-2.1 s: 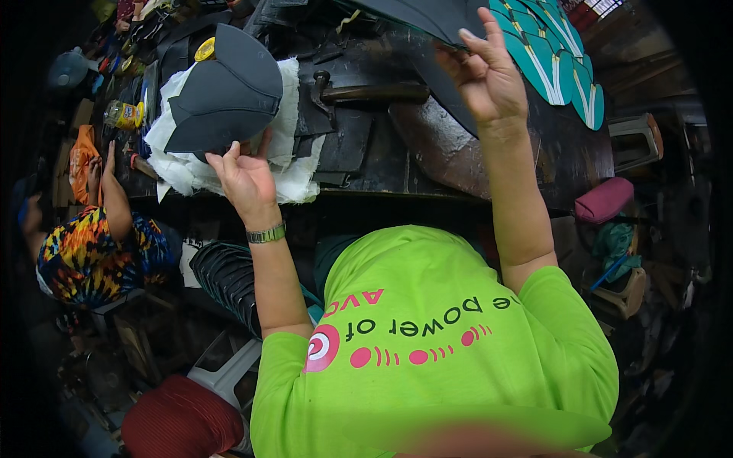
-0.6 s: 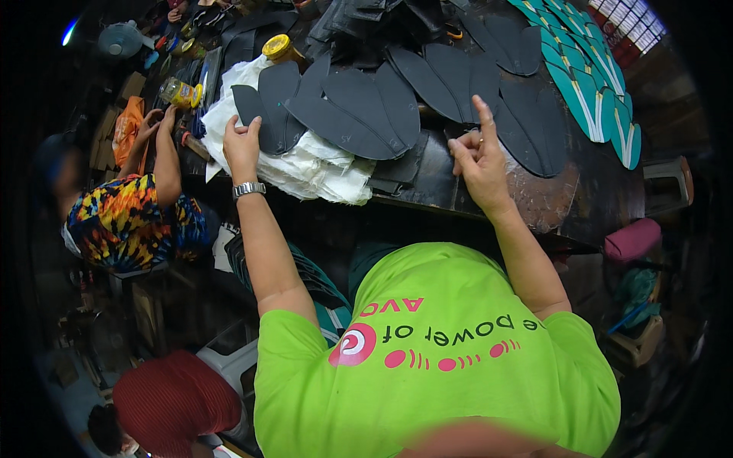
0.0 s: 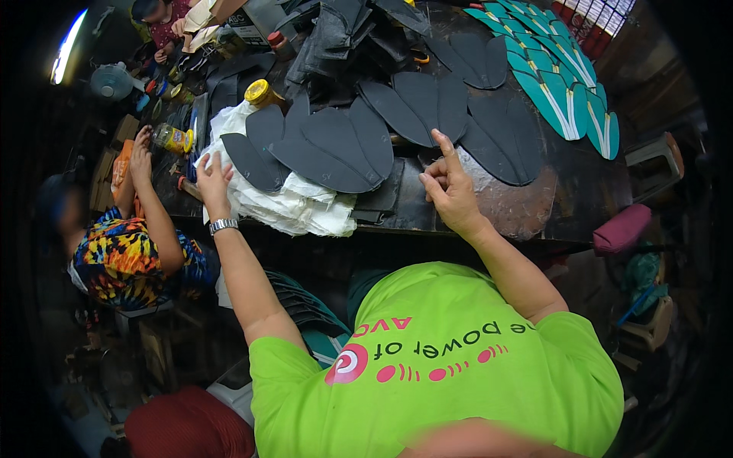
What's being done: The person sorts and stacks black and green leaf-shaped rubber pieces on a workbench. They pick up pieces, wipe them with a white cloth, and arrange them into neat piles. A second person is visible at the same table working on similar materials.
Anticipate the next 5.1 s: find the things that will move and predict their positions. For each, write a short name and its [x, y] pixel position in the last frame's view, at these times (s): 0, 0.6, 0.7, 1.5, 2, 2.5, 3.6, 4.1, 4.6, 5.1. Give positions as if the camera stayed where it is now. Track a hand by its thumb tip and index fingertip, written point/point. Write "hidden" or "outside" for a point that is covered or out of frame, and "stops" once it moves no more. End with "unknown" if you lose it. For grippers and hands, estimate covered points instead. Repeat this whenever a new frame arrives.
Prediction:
black three-lobed rubber piece: [261, 147] [229, 147] [228, 150] [237, 153] stops
three-lobed piece, green striped face and black back: [555, 105] [555, 105] [555, 105] [544, 102] [551, 98] [562, 109] [500, 135] [484, 161] [257, 120] [314, 146]
three-lobed piece, green striped face and black back: [602, 128] [602, 128] [602, 128] [602, 128] [602, 128] hidden [581, 133] [623, 145] [585, 170] [567, 185]
left hand: [218, 156]/[210, 154] [197, 161]/[184, 160] [196, 167]/[185, 167] [327, 212]/[328, 204] [500, 168]/[508, 145] [567, 142]/[569, 107] [450, 147]/[471, 140] [457, 199]/[449, 160] [250, 184]/[237, 160] [294, 191]/[269, 172]
right hand: [424, 180]/[437, 132] [426, 181]/[438, 133] [426, 181]/[436, 133] [562, 113]/[599, 98] [580, 103]/[620, 97] [576, 129]/[622, 115] [553, 138]/[563, 105] [634, 179]/[645, 163] [593, 228]/[595, 201] [580, 237]/[582, 203]

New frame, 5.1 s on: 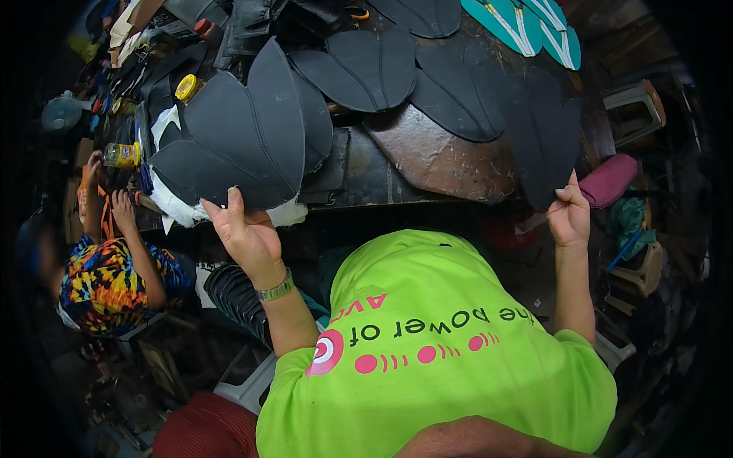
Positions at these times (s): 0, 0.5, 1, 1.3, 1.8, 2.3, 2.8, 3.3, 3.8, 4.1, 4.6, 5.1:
three-lobed piece, green striped face and black back: [238, 140] [328, 124] [384, 139] [383, 139] [383, 138] [384, 141] [388, 140] [386, 139] [387, 137] [388, 135] [406, 147] [406, 147]
three-lobed piece, green striped face and black back: [541, 135] [499, 137] [522, 131] [522, 138] [561, 117] [563, 106] [538, 103] stops
three-lobed piece, green striped face and black back: [504, 22] [504, 22] [504, 22] [504, 22] [504, 22] [504, 22] [504, 22] [504, 22] [504, 15] [515, 16] outside outside
left hand: [231, 190]/[205, 174] [313, 178]/[278, 157] [365, 188]/[359, 174] [352, 193]/[331, 166] [352, 202]/[334, 172] [357, 203]/[341, 193] [371, 188]/[351, 176] [379, 183]/[360, 171] [382, 181]/[370, 169] [387, 181]/[375, 172] [481, 103]/[484, 81] [460, 35]/[445, 22]
right hand: [560, 192]/[560, 155] [541, 196]/[539, 155] [551, 186]/[561, 151] [553, 187]/[562, 153] [580, 166]/[592, 138] [581, 146]/[589, 123] [562, 136]/[576, 118] [506, 55]/[509, 25] [514, 39]/[496, 17] [549, 26]/[540, 11] [535, 11]/outside [564, 21]/[560, 7]

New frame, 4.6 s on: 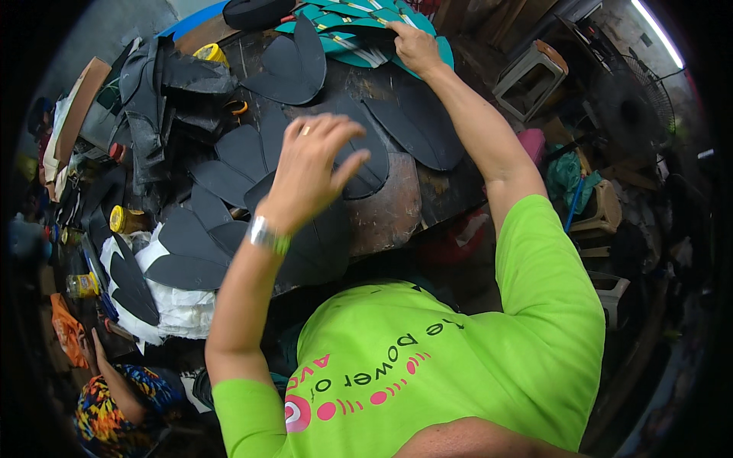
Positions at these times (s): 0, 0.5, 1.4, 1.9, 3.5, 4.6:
three-lobed piece, green striped face and black back: [305, 238] [305, 238] [305, 238] [296, 221] [295, 220] [294, 210]
three-lobed piece, green striped face and black back: [361, 32] [382, 17] [391, 72] [454, 106] [421, 46] [422, 113]
left hand: [357, 160]/[353, 138] [334, 91]/[320, 82] [330, 54]/[306, 31] [294, 258]/[289, 246] [295, 264]/[288, 252] [327, 274]/[330, 261]
right hand: [396, 35]/[385, 24] [425, 32]/[420, 19] [446, 60]/[433, 28] [486, 127]/[491, 105] [472, 48]/[466, 33] [470, 109]/[466, 93]

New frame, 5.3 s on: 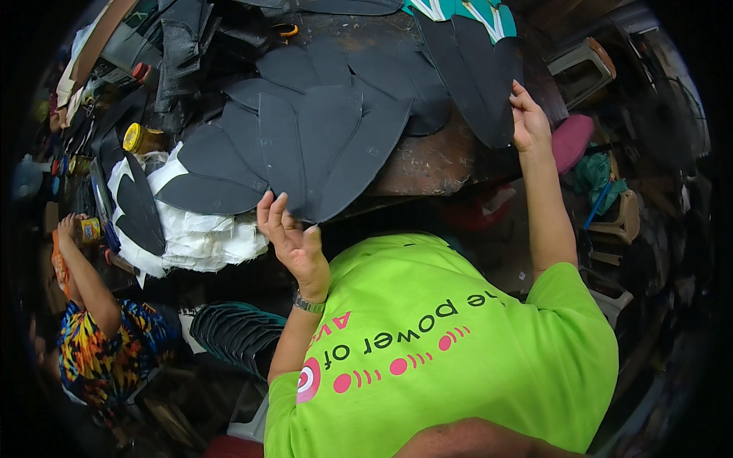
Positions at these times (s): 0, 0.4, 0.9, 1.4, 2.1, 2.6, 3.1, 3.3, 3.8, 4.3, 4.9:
three-lobed piece, green striped face and black back: [321, 149] [318, 149] [242, 196] [288, 175] [249, 200] [224, 217] [227, 220] [240, 213] [351, 141] [357, 144] [359, 146]
three-lobed piece, green striped face and black back: [475, 78] [464, 74] [458, 81] [451, 90] [470, 83] [411, 57] [346, 23] [343, 34] [348, 40] stops
left hand: [313, 221]/[278, 195] [316, 218]/[273, 188] [274, 266]/[246, 234] [307, 244]/[294, 216] [275, 264]/[255, 239] [255, 272]/[231, 252] [246, 280]/[233, 260] [261, 272]/[242, 251] [351, 191]/[348, 175] [353, 178]/[351, 171] [355, 181]/[355, 172]
right hand: [511, 95]/[505, 78] [503, 92]/[496, 74] [497, 97]/[491, 78] [493, 104]/[484, 84] [509, 108]/[504, 87] [464, 63]/[459, 43] [390, 16]/[387, 4] [384, 21]/[379, 8] [438, 1]/outside outside [378, 11]/[387, 0]

